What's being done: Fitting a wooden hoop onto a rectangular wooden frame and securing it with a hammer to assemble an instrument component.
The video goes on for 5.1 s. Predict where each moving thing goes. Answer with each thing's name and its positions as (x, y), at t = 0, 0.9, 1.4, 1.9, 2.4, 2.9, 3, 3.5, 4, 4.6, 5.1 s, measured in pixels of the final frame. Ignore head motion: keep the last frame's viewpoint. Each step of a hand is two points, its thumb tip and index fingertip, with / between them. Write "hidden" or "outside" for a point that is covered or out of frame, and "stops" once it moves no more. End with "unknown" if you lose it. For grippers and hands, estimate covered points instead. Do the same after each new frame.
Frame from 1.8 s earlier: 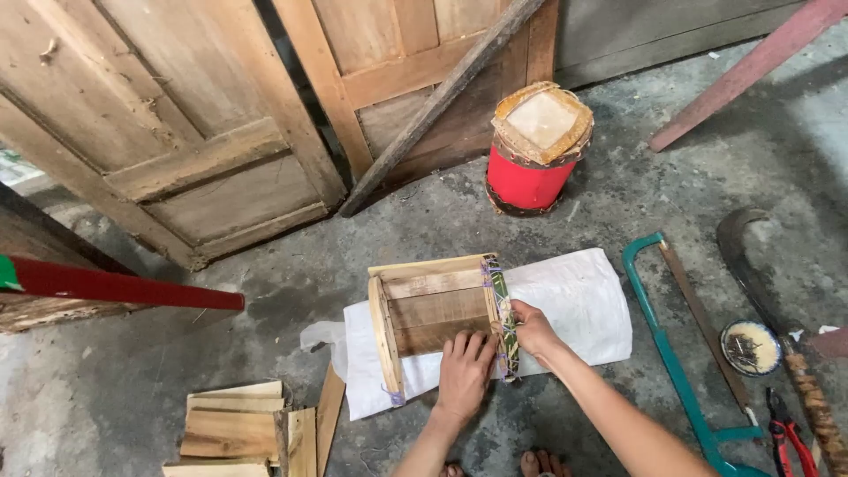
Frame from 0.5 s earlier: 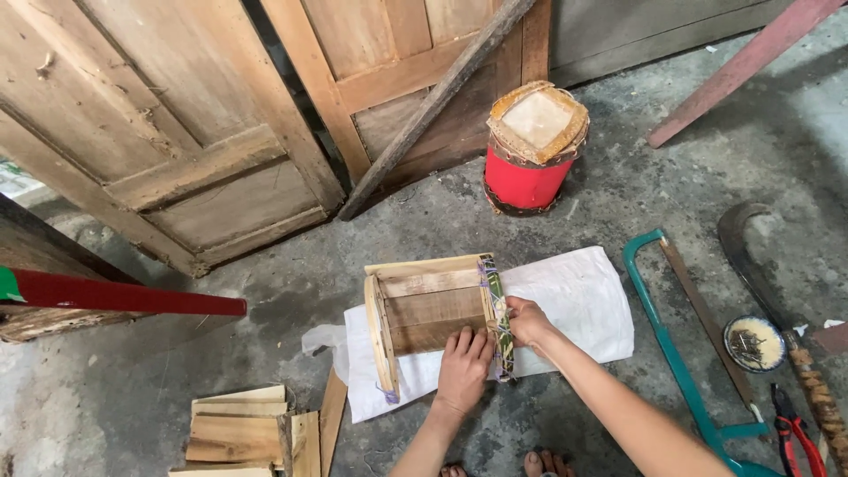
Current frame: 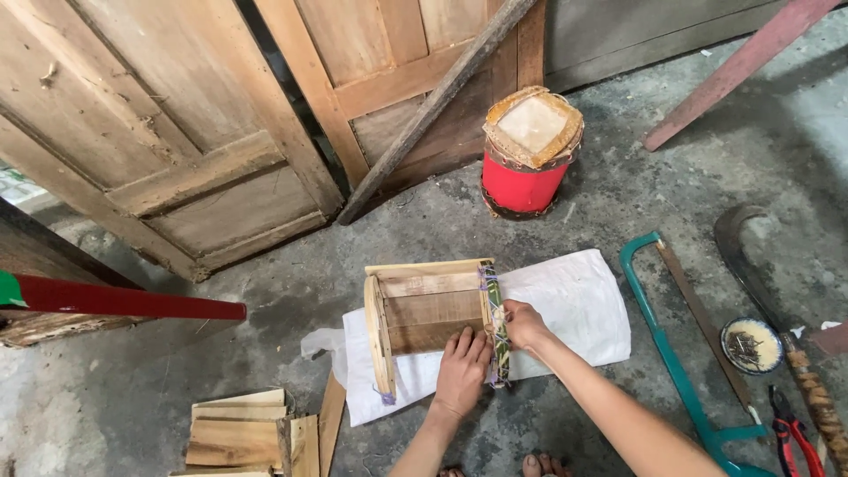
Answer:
wooden slat frame with plain hoop: (428, 319) (414, 314) (406, 316) (406, 315) (410, 316) stops
hoop wrapped in patterned fabric: (497, 323) (478, 317) (466, 318) (459, 320) (465, 325) (471, 330) (472, 331) (477, 332) stops
small nails: hidden hidden hidden hidden hidden hidden hidden hidden hidden (539, 311) (557, 312)
left hand: (486, 359)/(488, 336) (474, 356)/(475, 339) (473, 360)/(479, 332) (483, 364)/(480, 334) (477, 364)/(482, 336) (479, 366)/(484, 336) (481, 365)/(485, 338) (479, 366)/(485, 339) (477, 363)/(480, 340) (477, 361)/(474, 348) (475, 363)/(473, 349)
right hand: (494, 330)/(494, 318) (554, 316)/(550, 309) (801, 449)/(796, 441) (753, 421)/(755, 419) (738, 352)/(742, 351) (747, 365)/(748, 373) (743, 354)/(752, 359) (756, 349)/(766, 353) (711, 315)/(705, 307) (553, 302)/(521, 287) (563, 312)/(540, 290)

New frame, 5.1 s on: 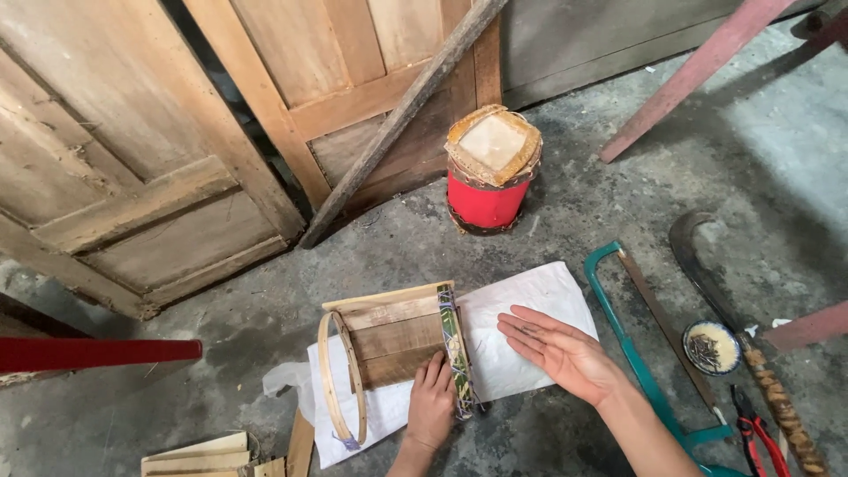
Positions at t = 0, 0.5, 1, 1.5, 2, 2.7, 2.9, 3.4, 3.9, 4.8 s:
hoop wrapped in patterned fabric: (454, 350) (447, 351) (446, 351) (444, 353) (463, 351) (484, 349) (482, 350) (475, 347) (479, 351) (472, 348)
left hand: (454, 388)/(451, 374) (459, 388)/(460, 361) stops
right hand: (537, 334)/(514, 312) (714, 337)/(695, 327) (719, 357)/(704, 327) (750, 356)/(747, 330) (591, 341)/(580, 321) (489, 342)/(485, 335) (481, 355)/(476, 342) (477, 369)/(477, 356) (487, 363)/(477, 343) (476, 360)/(459, 348)

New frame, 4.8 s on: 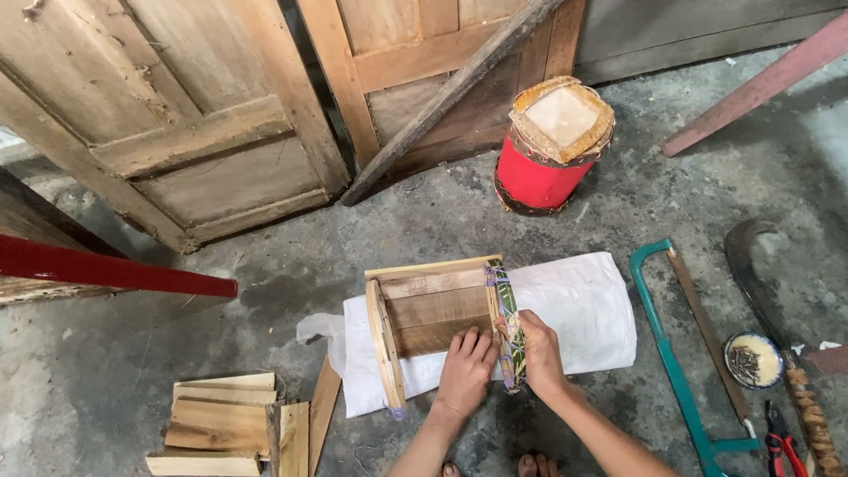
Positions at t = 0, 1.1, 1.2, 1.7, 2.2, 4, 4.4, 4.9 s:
hoop wrapped in patterned fabric: (510, 325) (498, 316) (497, 315) (497, 314) (497, 316) (489, 314) (490, 316) (498, 317)
left hand: (492, 359)/(494, 336) (494, 343)/(495, 335) (491, 342)/(491, 335) (493, 339)/(495, 331) (492, 342)/(494, 333) (478, 345)/(485, 325) (481, 345)/(487, 331) (494, 343)/(489, 338)

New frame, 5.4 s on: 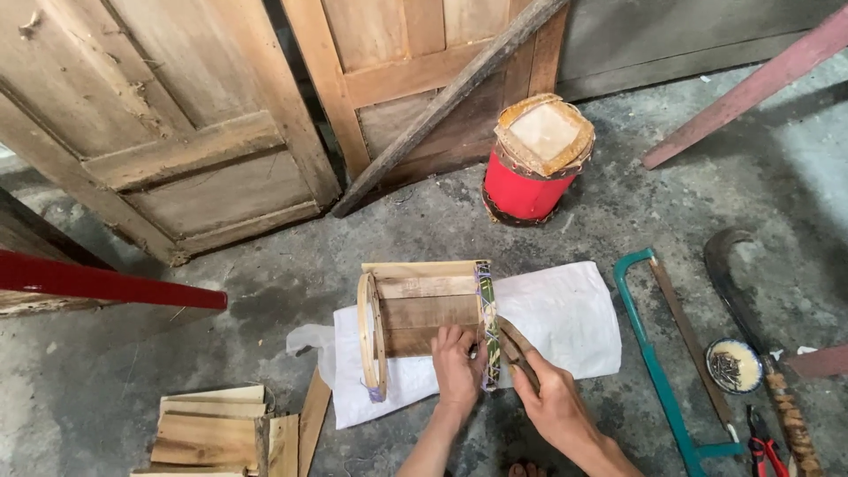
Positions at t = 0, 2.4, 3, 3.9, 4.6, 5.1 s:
hoop wrapped in patterned fabric: (489, 323) (473, 328) (476, 327) (475, 325) (484, 323) (471, 325)
left hand: (484, 348)/(479, 343) (480, 354)/(478, 347) (480, 349)/(482, 340) (491, 373)/(492, 342) (490, 361)/(488, 338) (495, 364)/(491, 336)
right hand: (517, 374)/(512, 354) (624, 474)/(638, 450) (481, 318)/(486, 318) (484, 317)/(487, 315) (488, 317)/(485, 311) (481, 315)/(482, 311)

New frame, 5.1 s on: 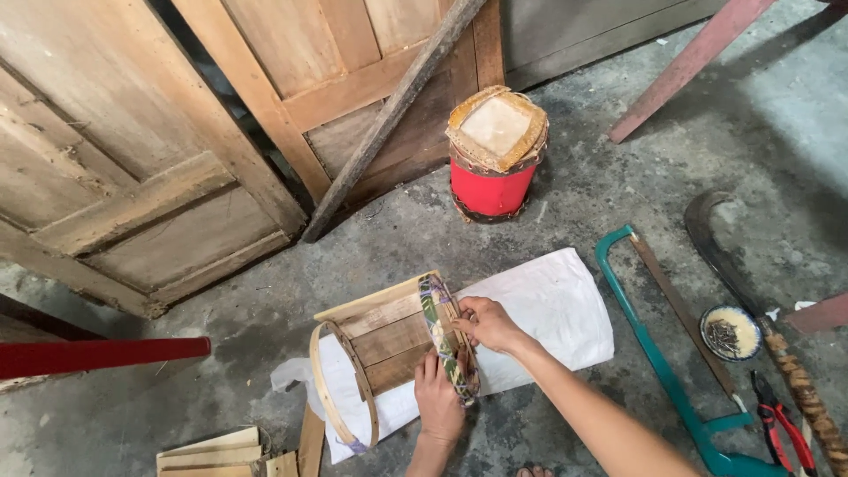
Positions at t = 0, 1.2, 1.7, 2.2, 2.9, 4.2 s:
hoop wrapped in patterned fabric: (445, 339) (459, 331) (451, 332) (457, 330) (472, 330) (469, 334)
wooden-handled hammer: hidden hidden hidden (604, 412) (513, 376) (504, 374)
right hand: (455, 326)/(456, 321) (601, 435)/(599, 413) unknown

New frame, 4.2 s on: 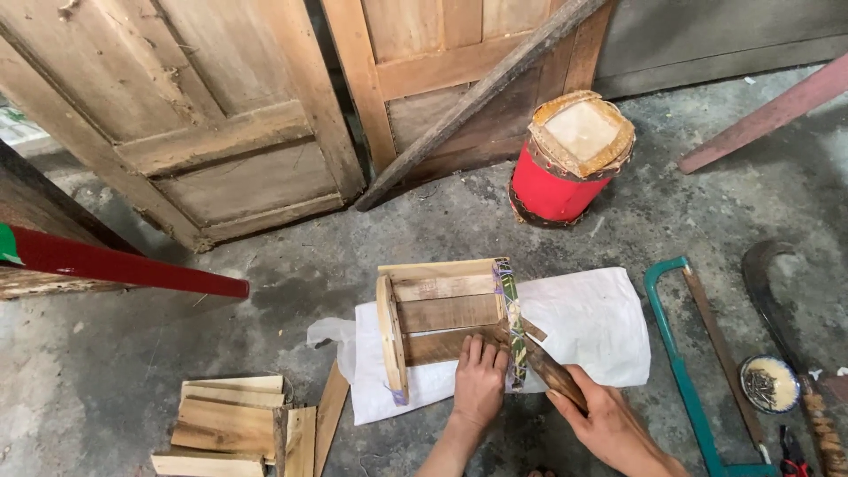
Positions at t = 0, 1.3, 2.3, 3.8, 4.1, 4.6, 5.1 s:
left hand: (503, 360)/(501, 345) (501, 363)/(498, 352) (501, 380)/(503, 343) (398, 345)/(389, 327) (398, 345)/(389, 334) (399, 333)/(393, 327) (409, 328)/(407, 323)
right hand: (555, 397)/(555, 378) (629, 447)/(621, 419) (505, 334)/(506, 336) (510, 344)/(505, 331) (512, 343)/(505, 325) (518, 348)/(505, 327) (515, 344)/(511, 315)

